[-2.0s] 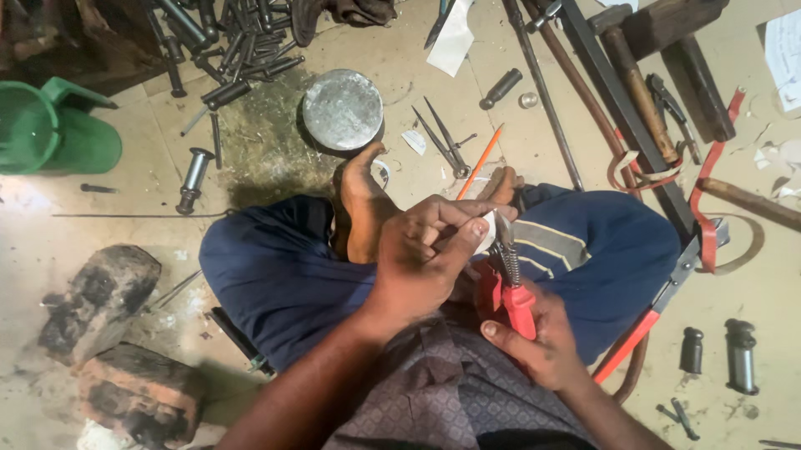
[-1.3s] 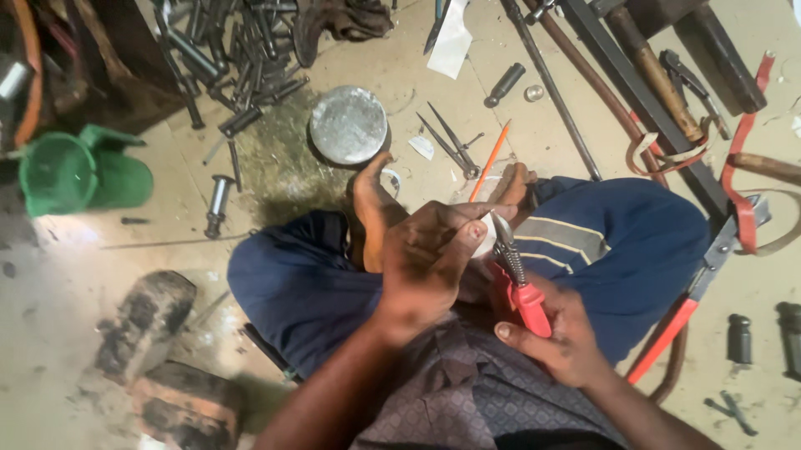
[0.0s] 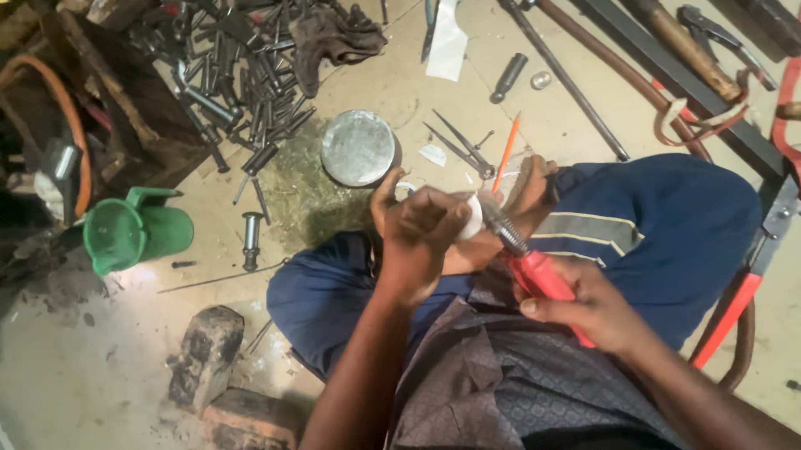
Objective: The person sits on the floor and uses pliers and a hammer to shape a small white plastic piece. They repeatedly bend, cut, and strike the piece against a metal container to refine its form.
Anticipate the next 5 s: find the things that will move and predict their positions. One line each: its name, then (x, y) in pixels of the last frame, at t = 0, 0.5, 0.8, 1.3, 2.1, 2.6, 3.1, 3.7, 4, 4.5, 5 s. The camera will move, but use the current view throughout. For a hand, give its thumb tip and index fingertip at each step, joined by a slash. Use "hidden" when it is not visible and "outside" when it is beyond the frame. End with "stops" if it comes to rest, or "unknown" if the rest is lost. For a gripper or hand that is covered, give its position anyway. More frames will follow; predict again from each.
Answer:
small white plastic piece: (471, 217) (449, 123) (452, 128) (459, 137) (495, 204) (487, 217) (484, 237) (475, 230) (487, 232) (476, 248) (481, 237)
red-handled snips: (526, 260) (576, 248) (604, 263) (604, 259) (648, 278) stops
left hand: (463, 204)/(463, 205) (448, 115)/(446, 119) (439, 99)/(447, 82) (448, 141)/(441, 117) (470, 220)/(474, 203) (472, 223)/(478, 224) (485, 246)/(482, 216) (467, 237)/(471, 227) (476, 240)/(475, 237) (486, 247)/(481, 235) (488, 245)/(473, 263)
right hand: (529, 311)/(518, 288) (569, 284)/(566, 277) (604, 308)/(642, 243) (587, 287)/(620, 229) (529, 217)/(523, 192) (501, 221)/(503, 204) (513, 220)/(508, 213) (494, 239)/(491, 213) (499, 237)/(501, 222) (504, 252)/(511, 238) (511, 242)/(521, 234)

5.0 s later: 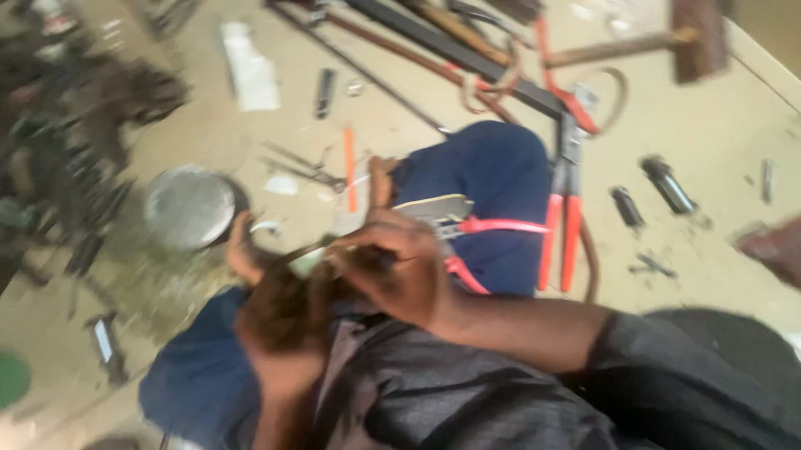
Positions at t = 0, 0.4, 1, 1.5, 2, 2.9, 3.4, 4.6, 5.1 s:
small white plastic piece: (308, 261) (336, 267) (287, 312) (254, 342) (228, 398) outside outside hidden (284, 315)
red-handled snips: (466, 244) (466, 244) (466, 244) (466, 244) hidden hidden (640, 269) (593, 316) (593, 316)
left hand: (322, 265)/(312, 288) (331, 268)/(330, 254) (358, 313)/(320, 276) (251, 348)/(253, 336) (224, 401)/(218, 386) outside outside (330, 326)/(330, 332) (277, 326)/(270, 319)
right hand: (335, 256)/(341, 245) (361, 251)/(372, 254) (376, 266)/(372, 255) (305, 349)/(291, 331) (391, 251)/(372, 219) (283, 316)/(251, 305) (619, 196)/(624, 167) (461, 145)/(461, 129) (334, 187)/(322, 174)

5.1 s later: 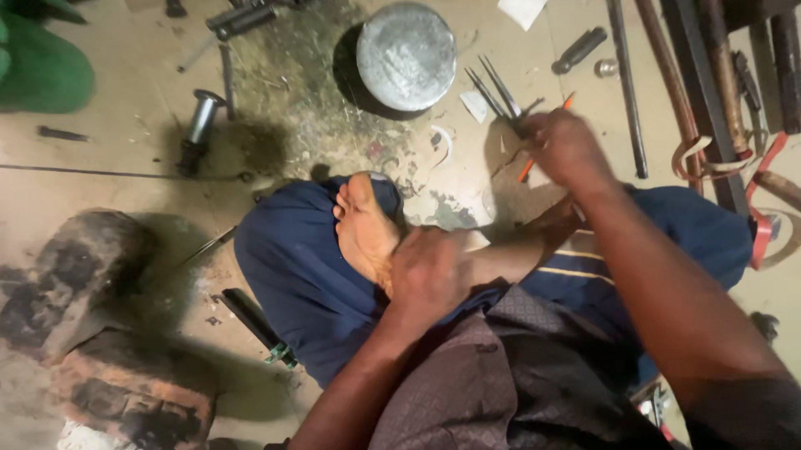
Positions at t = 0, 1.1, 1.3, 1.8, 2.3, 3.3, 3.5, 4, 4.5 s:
small white plastic piece: (474, 240) (434, 130) (439, 126) (444, 132) (462, 133) (456, 136) (464, 140) (468, 145) (484, 164)
blue-handled pliers: hidden hidden hidden hidden outside outside outside outside (577, 241)
long white sheet strip: (522, 10) (522, 10) (522, 10) (522, 10) (522, 10) outside (556, 30) (562, 35) (562, 35)
left hand: (457, 245)/(454, 233) (432, 131)/(434, 130) (438, 128)/(441, 127) (437, 135)/(427, 120) (462, 131)/(456, 113) (459, 140)/(458, 136) (465, 141)/(459, 135) (468, 143)/(466, 139) (486, 161)/(493, 143)
right hand: (528, 144)/(527, 123) (522, 143)/(533, 109) (531, 150)/(535, 122) (532, 89)/(537, 83) outside outside outside outside (581, 240)/(561, 217)

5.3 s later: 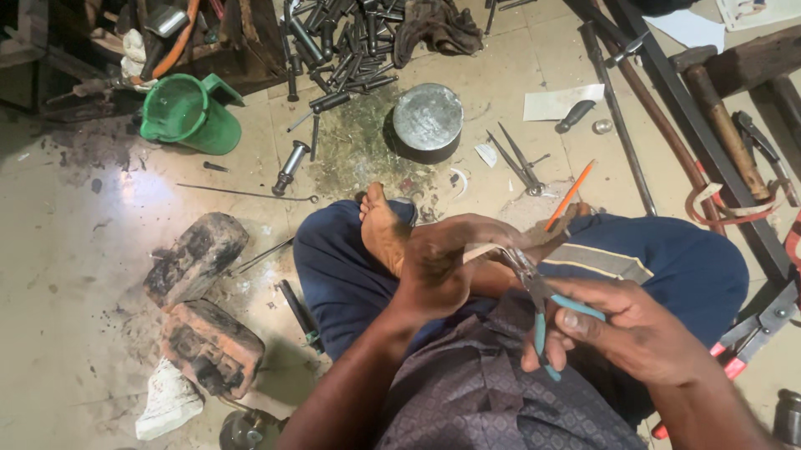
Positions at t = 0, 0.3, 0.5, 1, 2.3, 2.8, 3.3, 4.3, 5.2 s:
small white plastic piece: (483, 250) (483, 247) (477, 245) (483, 262) (495, 274) (507, 262) (499, 248) (508, 247) (518, 259)
blue-handled pliers: (544, 302) (547, 302) (542, 307) (535, 308) (517, 318) (518, 302) (620, 274) (577, 282) (558, 294)
left hand: (477, 249)/(508, 239) (500, 247)/(514, 244) (497, 245)/(511, 241) (498, 266)/(515, 250) (501, 264)/(520, 250) (528, 262)/(523, 231) (517, 235)/(520, 215) (503, 252)/(510, 219) (520, 276)/(523, 239)
right hand: (563, 316)/(525, 289) (569, 317)/(528, 286) (569, 322)/(527, 293) (558, 323)/(520, 290) (541, 334)/(507, 355) (543, 327)/(498, 330) (576, 306)/(570, 275) (566, 285)/(583, 259) (550, 304)/(564, 265)

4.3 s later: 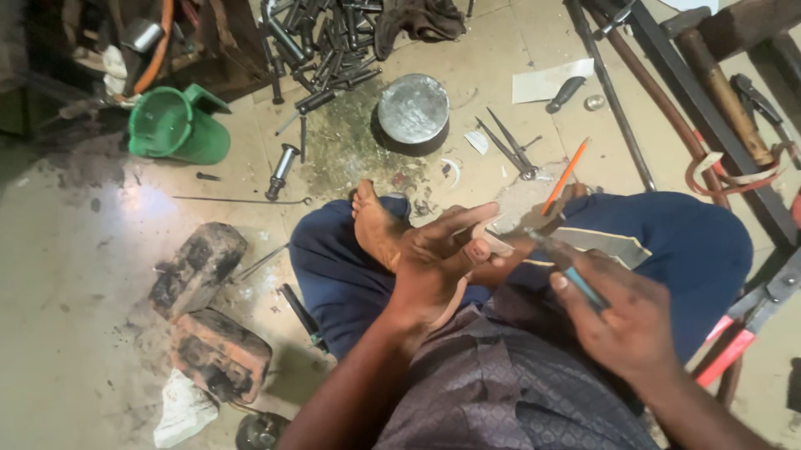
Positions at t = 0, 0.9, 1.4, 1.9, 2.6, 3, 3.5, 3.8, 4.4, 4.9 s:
small white plastic piece: (493, 240) (504, 252) (502, 261) (497, 257) (480, 259) (491, 273) (479, 271) (478, 265) (490, 285) (496, 294)
blue-handled pliers: (567, 269) (548, 282) (547, 290) (536, 287) (533, 300) (540, 304) (536, 305) (542, 312) (540, 316) (540, 323)
left hand: (488, 246)/(493, 210) (507, 269)/(507, 230) (509, 272)/(507, 234) (487, 257)/(498, 225) (461, 258)/(506, 241) (474, 274)/(511, 249) (483, 278)/(513, 239) (493, 250)/(503, 228) (494, 297)/(519, 248) (525, 303)/(524, 254)
right hand: (555, 274)/(570, 246) (541, 293)/(551, 253) (533, 303)/(545, 273) (528, 307)/(534, 271) (549, 322)/(507, 292) (566, 331)/(514, 300) (564, 331)/(512, 301) (570, 335)/(513, 308) (564, 343)/(509, 312) (542, 341)/(495, 322)

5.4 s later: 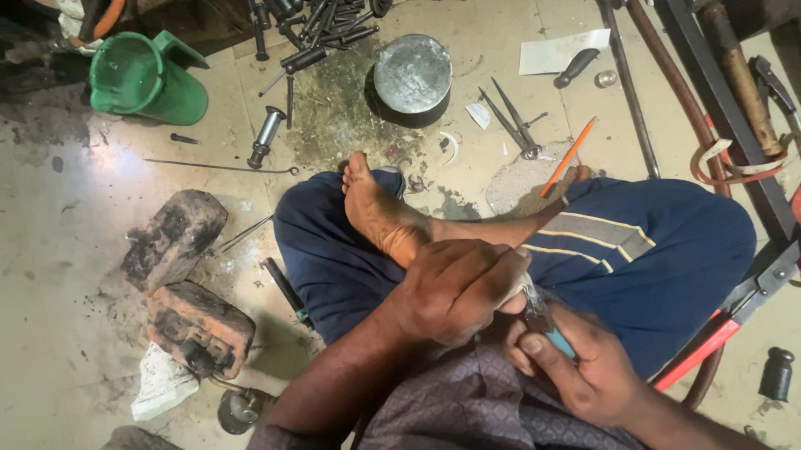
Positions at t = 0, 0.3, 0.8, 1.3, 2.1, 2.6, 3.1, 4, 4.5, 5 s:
small white plastic piece: (516, 290) (527, 297) (511, 257) (502, 270) (517, 278) (509, 254) (511, 252) (528, 265) (528, 264) (500, 249)
blue-handled pliers: (544, 325) (542, 332) (548, 298) (540, 309) (541, 314) (543, 301) (553, 301) (531, 298) (528, 294) (531, 285)
left hand: (528, 297)/(517, 255) (535, 311)/(525, 269) (526, 259)/(540, 217) (502, 292)/(530, 261) (507, 274)/(536, 253) (497, 250)/(515, 221) (502, 245)/(511, 220) (507, 263)/(520, 230) (508, 263)/(524, 222) (492, 267)/(516, 218)
right hand: (525, 340)/(518, 346) (521, 342)/(521, 343) (549, 319)/(514, 308) (539, 332)/(512, 323) (536, 335)/(510, 325) (555, 325)/(511, 305) (567, 328)/(523, 303) (524, 316)/(524, 298) (521, 309)/(525, 289) (522, 305)/(510, 298)

